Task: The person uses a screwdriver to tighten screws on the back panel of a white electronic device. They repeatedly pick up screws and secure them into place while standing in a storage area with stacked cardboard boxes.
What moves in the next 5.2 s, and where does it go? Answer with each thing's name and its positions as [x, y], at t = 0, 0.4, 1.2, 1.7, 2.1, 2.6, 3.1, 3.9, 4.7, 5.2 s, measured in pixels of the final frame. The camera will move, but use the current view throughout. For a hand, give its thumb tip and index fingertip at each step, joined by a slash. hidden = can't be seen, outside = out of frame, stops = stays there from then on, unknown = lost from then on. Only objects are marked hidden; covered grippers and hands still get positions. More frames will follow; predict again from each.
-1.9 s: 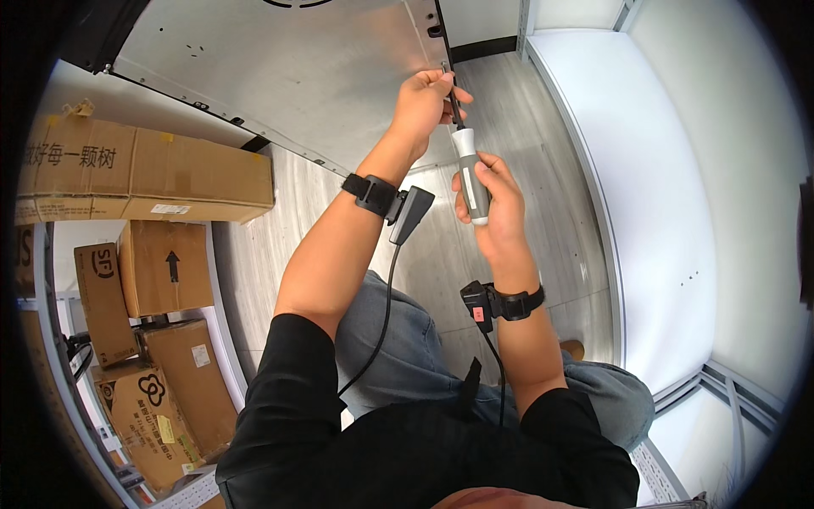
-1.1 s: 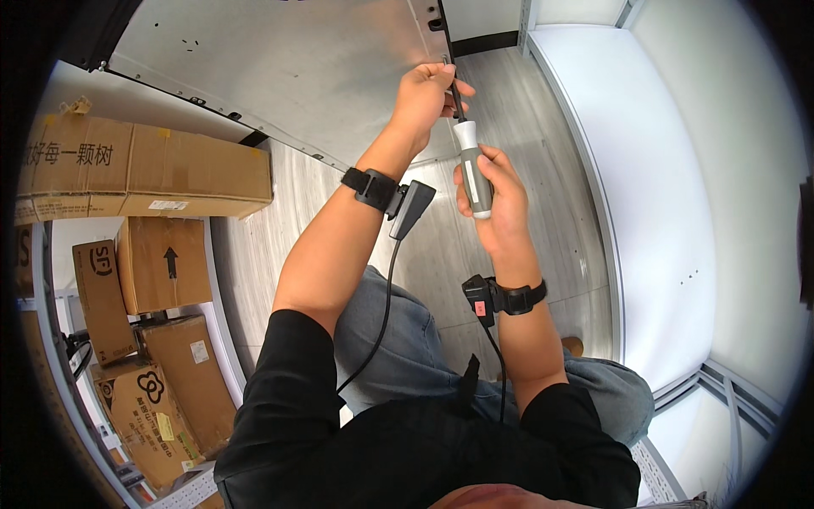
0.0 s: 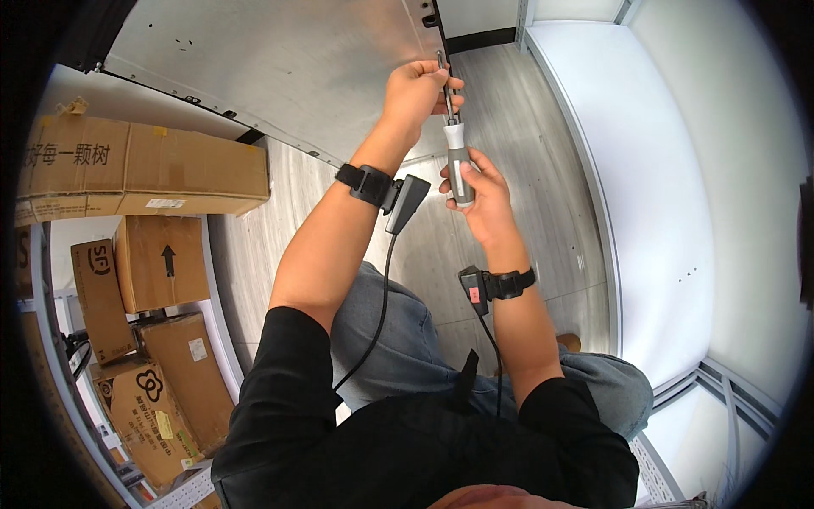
left hand: [450, 70]/[447, 70] [454, 75]/[445, 71] [449, 71]/[447, 71] [447, 57]/[448, 70] [438, 52]/[448, 69] stops
right hand: [462, 164]/[455, 153] [464, 161]/[455, 154] [478, 158]/[456, 152] [452, 167]/[462, 146] [450, 169]/[466, 147] [467, 166]/[469, 153] [468, 160]/[465, 152] [448, 163]/[459, 149] [436, 171]/[448, 148] [450, 162]/[456, 144]

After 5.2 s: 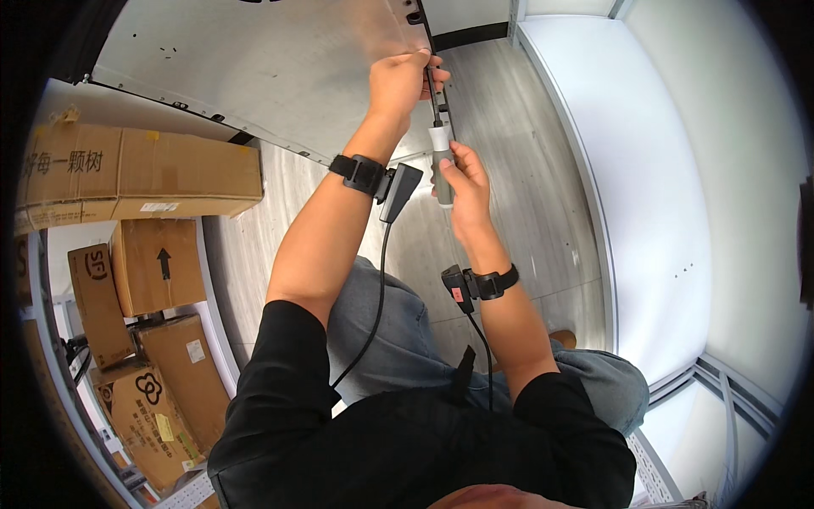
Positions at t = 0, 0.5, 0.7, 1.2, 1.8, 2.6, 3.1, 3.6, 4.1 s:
gray and white screwdriver: [440, 144] [448, 146] [448, 149] [563, 120] [702, 285] [651, 323] [662, 304] [564, 164] [477, 173]
small metal screw: [426, 52] [421, 54] [418, 60] [461, 48] [702, 207] [676, 282] [672, 293] stops
left hand: [423, 51]/[438, 63] [422, 55]/[437, 66] [420, 58]/[435, 67] [467, 40]/[485, 46] [678, 181]/[675, 185] [661, 275]/[661, 273] [651, 253]/[653, 246] [492, 135]/[497, 139] [455, 111]/[472, 112]
right hand: [439, 160]/[444, 143] [447, 164]/[452, 148] [452, 166]/[452, 152] [596, 128]/[577, 125] [709, 306]/[702, 291] [645, 336]/[649, 329] [656, 322]/[661, 311] [579, 191]/[579, 174] [482, 187]/[481, 182]

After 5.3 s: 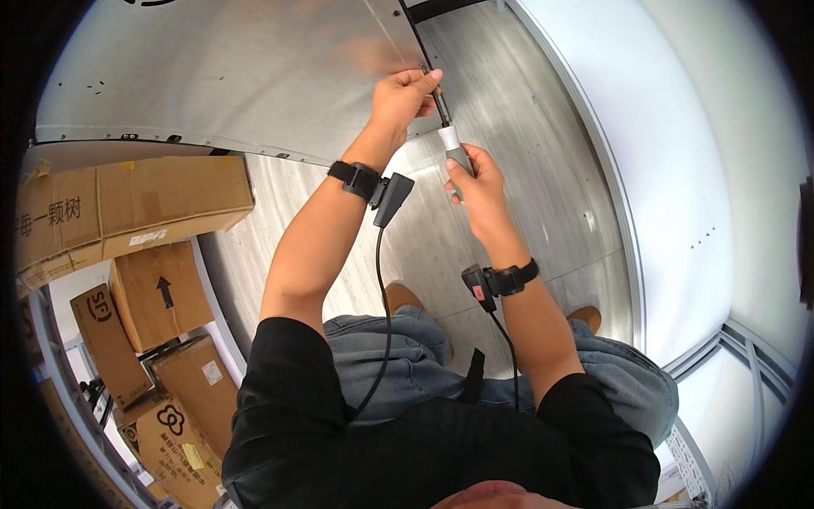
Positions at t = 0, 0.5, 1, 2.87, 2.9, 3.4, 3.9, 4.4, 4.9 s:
gray and white screwdriver: [450, 141] [444, 144] [446, 144] [442, 143] [442, 142] [445, 149] [541, 190] [548, 206] [548, 202]
small metal screw: [422, 65] [419, 66] [419, 65] [417, 65] [417, 65] [424, 75] [519, 86] [559, 76] [545, 98]
left hand: [436, 74]/[436, 83] [428, 75]/[433, 77] [436, 76]/[435, 82] [421, 74]/[430, 74] [421, 74]/[430, 74] [424, 75]/[434, 75] [543, 104]/[553, 105] [586, 111]/[583, 108] [570, 116]/[570, 110]
right hand: [448, 161]/[452, 151] [458, 156]/[439, 155] [436, 164]/[446, 155] [455, 165]/[448, 153] [453, 166]/[448, 153] [449, 177]/[451, 162] [545, 213]/[539, 203] [549, 227]/[540, 217] [545, 223]/[539, 214]

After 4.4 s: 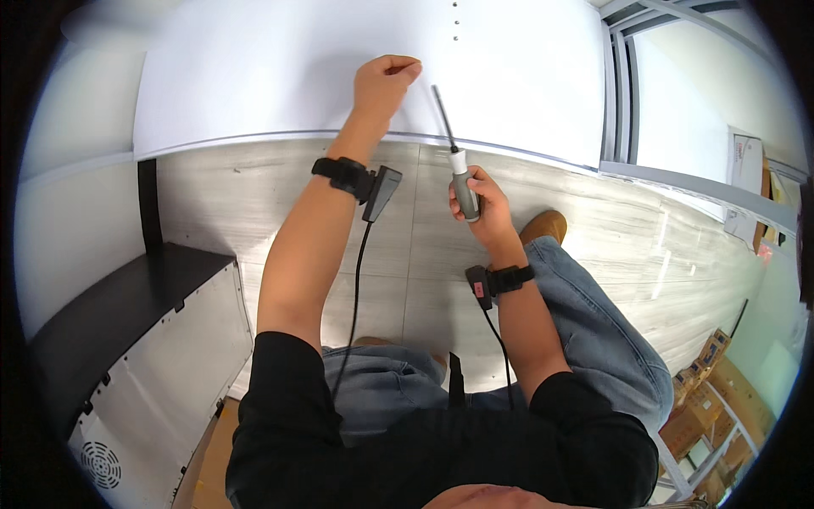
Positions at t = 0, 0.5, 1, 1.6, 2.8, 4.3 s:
gray and white screwdriver: [458, 162] [464, 160] [412, 173] [302, 257] [293, 268] [311, 263]
small metal screw: [418, 62] [430, 85] [511, 34] stops
left hand: [418, 67]/[418, 67] [432, 82]/[430, 78] [365, 114]/[369, 115] [246, 244]/[248, 230] [250, 261]/[257, 255] [264, 248]/[267, 251]
right hand: [471, 177]/[461, 176] [473, 177]/[465, 175] [427, 186]/[418, 187] [318, 257]/[321, 260] [304, 262]/[309, 272] [322, 281]/[327, 266]

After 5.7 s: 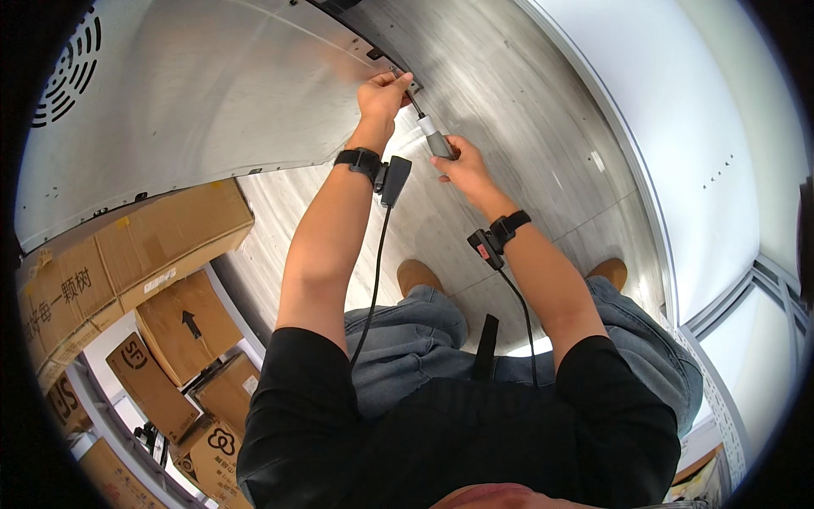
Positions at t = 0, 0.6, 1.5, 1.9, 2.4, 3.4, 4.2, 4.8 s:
gray and white screwdriver: [429, 129] [428, 128] [425, 131] [436, 140] [578, 175] [626, 229] [469, 145] [434, 149]
small metal screw: [398, 71] [395, 72] [398, 75] [404, 81] [617, 115] [708, 212] stops
left hand: [407, 75]/[404, 78] [395, 70]/[403, 74] [393, 71]/[404, 76] [401, 80]/[411, 78] [581, 98]/[585, 102] [674, 178]/[675, 171] [442, 91]/[454, 91] [405, 103]/[406, 99]
right hand: [432, 158]/[438, 141] [440, 149]/[440, 140] [430, 159]/[438, 146] [443, 161]/[447, 151] [579, 190]/[575, 189] [620, 241]/[616, 236] [477, 161]/[472, 162] [449, 162]/[443, 166]

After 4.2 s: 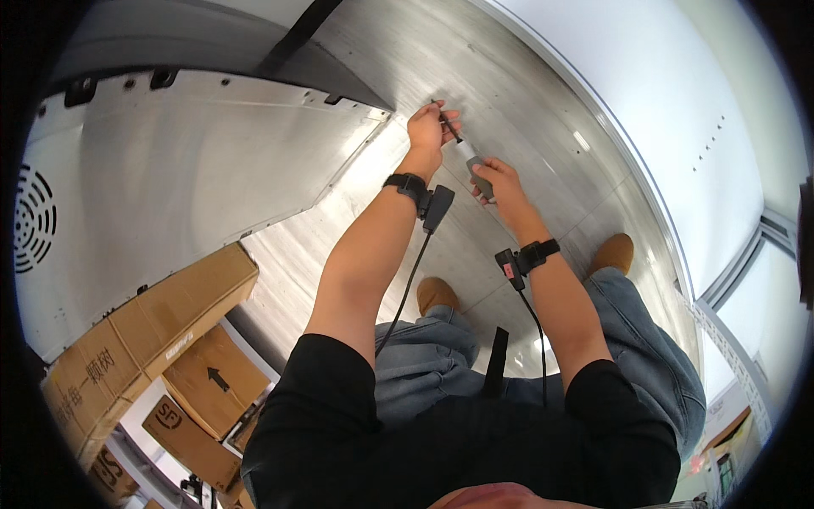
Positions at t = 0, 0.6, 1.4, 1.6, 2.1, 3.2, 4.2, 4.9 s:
gray and white screwdriver: [467, 151] [436, 161] stops
left hand: [433, 105]/[445, 103] [402, 122]/[402, 118] [404, 121]/[405, 119] [408, 119]/[404, 120] [408, 121]/[402, 120] [409, 119]/[407, 120] [399, 119]/[406, 118] [397, 122]/[404, 119]
right hand: [477, 165]/[473, 166] [451, 171]/[447, 175] [454, 166]/[447, 175] [448, 171]/[450, 172] [450, 183]/[455, 161] [448, 190]/[449, 170] [446, 188]/[452, 163] [440, 183]/[448, 170]

